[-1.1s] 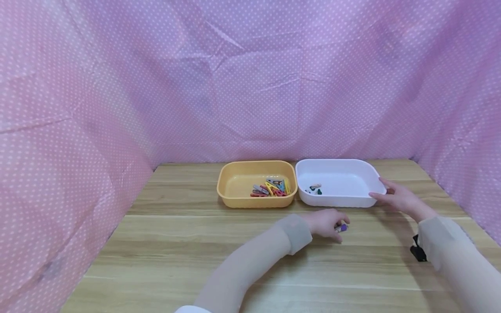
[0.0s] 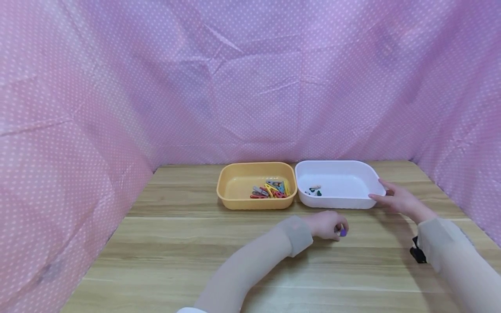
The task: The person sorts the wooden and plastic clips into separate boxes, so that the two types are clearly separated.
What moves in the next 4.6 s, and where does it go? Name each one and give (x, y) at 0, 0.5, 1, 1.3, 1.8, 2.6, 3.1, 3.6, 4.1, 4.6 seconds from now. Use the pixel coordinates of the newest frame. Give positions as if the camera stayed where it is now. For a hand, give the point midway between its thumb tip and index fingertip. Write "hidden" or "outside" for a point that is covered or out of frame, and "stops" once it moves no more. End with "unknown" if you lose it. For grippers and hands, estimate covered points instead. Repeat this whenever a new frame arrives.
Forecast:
small wooden clip with purple heart: (343, 232) (343, 234) (342, 235) (345, 233) (349, 237) (334, 229) (320, 219) (309, 199) (306, 183) (310, 177)
left hand: (346, 239) (343, 238) (343, 239) (345, 238) (351, 242) (333, 234) (320, 223) (308, 201) (305, 187) (311, 179)
right hand: (376, 189) (377, 189) (377, 189) (378, 190) (383, 196) (381, 196) (376, 193) (375, 192) (377, 193) (379, 194)

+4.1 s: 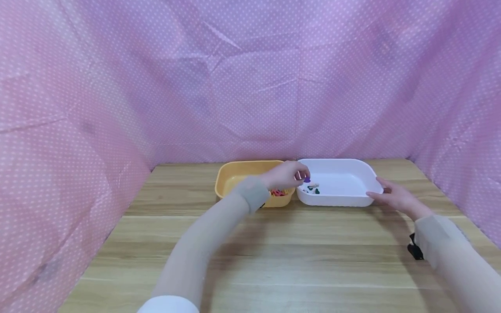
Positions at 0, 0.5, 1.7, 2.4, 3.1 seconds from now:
small wooden clip with purple heart: (307, 179) (312, 173) (308, 192) stops
left hand: (307, 183) (311, 175) (312, 179) (309, 183) (289, 187)

